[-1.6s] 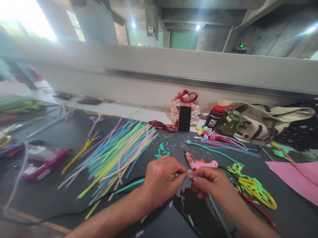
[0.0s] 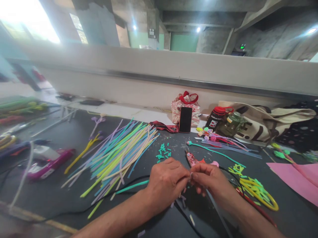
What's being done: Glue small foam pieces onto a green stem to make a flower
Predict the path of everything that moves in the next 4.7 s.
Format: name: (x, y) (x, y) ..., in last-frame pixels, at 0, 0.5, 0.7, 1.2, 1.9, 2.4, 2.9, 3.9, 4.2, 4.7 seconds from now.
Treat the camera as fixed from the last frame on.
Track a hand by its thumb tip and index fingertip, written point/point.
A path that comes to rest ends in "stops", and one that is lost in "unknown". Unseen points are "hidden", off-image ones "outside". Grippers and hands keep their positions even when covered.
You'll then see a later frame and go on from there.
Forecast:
green pipe-cleaner stem with pink flower bud: (140, 184) (189, 165) (191, 165) hidden hidden (155, 177) (174, 149) (175, 171) (175, 172) (177, 154)
left hand: (188, 176)/(189, 181) (188, 166)/(184, 170) (189, 166)/(186, 169) (193, 169)/(190, 173) (190, 165)/(186, 170) (174, 129)/(176, 129) (172, 132)/(171, 127) (175, 138)/(174, 138) (174, 138)/(174, 138) (172, 149)/(172, 141)
right hand: (190, 175)/(191, 178) (196, 165)/(191, 166) (192, 173)/(188, 160) (194, 173)/(189, 172) (194, 176)/(187, 166) (178, 157)/(173, 158) (168, 150)/(175, 160) (170, 157)/(176, 169) (170, 157)/(175, 169) (176, 159)/(183, 169)

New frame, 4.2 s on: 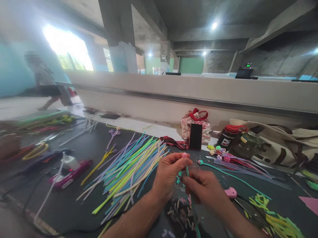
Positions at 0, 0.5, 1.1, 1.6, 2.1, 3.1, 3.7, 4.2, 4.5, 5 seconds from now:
green pipe-cleaner stem with pink flower bud: (190, 197) (190, 176) (189, 180) (188, 206) (182, 207) (187, 220) (183, 218) (167, 212) (165, 213) (164, 213)
left hand: (189, 159)/(188, 158) (186, 170)/(185, 161) (186, 173)/(186, 172) (186, 171)/(188, 179) (188, 177)/(190, 185) (188, 176)/(185, 178) (175, 159)/(175, 160) (168, 161)/(168, 163) (167, 163)/(167, 164) (167, 164)/(169, 165)
right hand: (184, 178)/(189, 193) (190, 181)/(197, 194) (189, 187)/(199, 202) (189, 175)/(187, 174) (187, 173)/(188, 176) (183, 165)/(183, 169) (198, 199)/(206, 215) (178, 196)/(180, 212) (206, 197)/(196, 190) (205, 211)/(197, 202)

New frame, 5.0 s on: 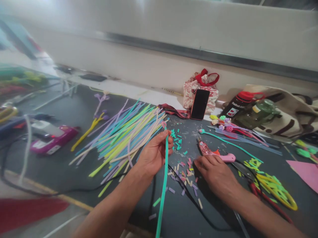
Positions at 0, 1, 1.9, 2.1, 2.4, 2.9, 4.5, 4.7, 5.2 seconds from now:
green pipe-cleaner stem with pink flower bud: (165, 180) (164, 180) (165, 181) (164, 180) (164, 177) (164, 174) (171, 184) (157, 168) (154, 169)
left hand: (169, 133)/(170, 134) (170, 133)/(171, 135) (169, 134)/(170, 135) (167, 132)/(168, 134) (167, 131)/(168, 133) (163, 130)/(165, 131) (171, 142)/(173, 149) (145, 123)/(147, 127) (142, 123)/(143, 126)
right hand: (202, 172)/(195, 166) (193, 160)/(193, 161) (212, 165)/(204, 168) (206, 163)/(200, 165) (192, 150)/(191, 153) (193, 136)/(193, 138) unknown

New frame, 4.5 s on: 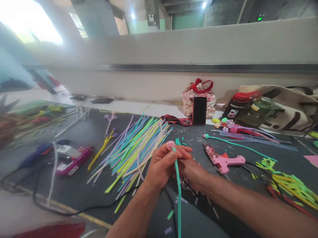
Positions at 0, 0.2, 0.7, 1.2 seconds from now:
green pipe-cleaner stem with pink flower bud: (179, 188) (166, 176) stops
left hand: (174, 150)/(177, 156) (151, 135)/(152, 139) (148, 136)/(149, 138) (149, 137)/(152, 141)

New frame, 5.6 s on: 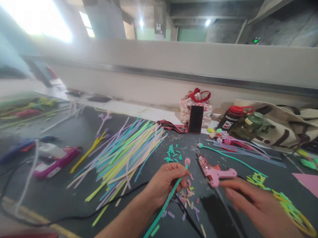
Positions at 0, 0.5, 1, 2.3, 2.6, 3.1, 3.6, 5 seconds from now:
green pipe-cleaner stem with pink flower bud: (168, 200) (168, 204) (170, 208) (169, 206) (154, 214) (153, 216) (175, 208) (178, 200)
left hand: (187, 170)/(188, 177) (194, 181)/(192, 190) (196, 180)/(195, 190) (191, 176)/(191, 180) (194, 183)/(188, 188) (196, 182)/(190, 187) (196, 181)/(190, 186) (194, 173)/(190, 181)
right hand: (220, 187)/(212, 184) (198, 180)/(191, 180) (198, 179)/(194, 180) (199, 174)/(193, 168) (198, 183)/(192, 184) (197, 175)/(197, 180) (220, 174)/(213, 173) (224, 178)/(210, 167)

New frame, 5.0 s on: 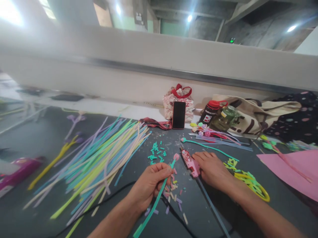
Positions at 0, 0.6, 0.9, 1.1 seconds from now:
pink hot glue gun: (191, 163) (215, 176) (204, 187) (202, 184)
left hand: (174, 168)/(171, 176) (170, 166)/(169, 173) stops
right hand: (204, 168)/(192, 159) (215, 186)/(210, 169) (210, 205)/(191, 178) (206, 198)/(190, 171)

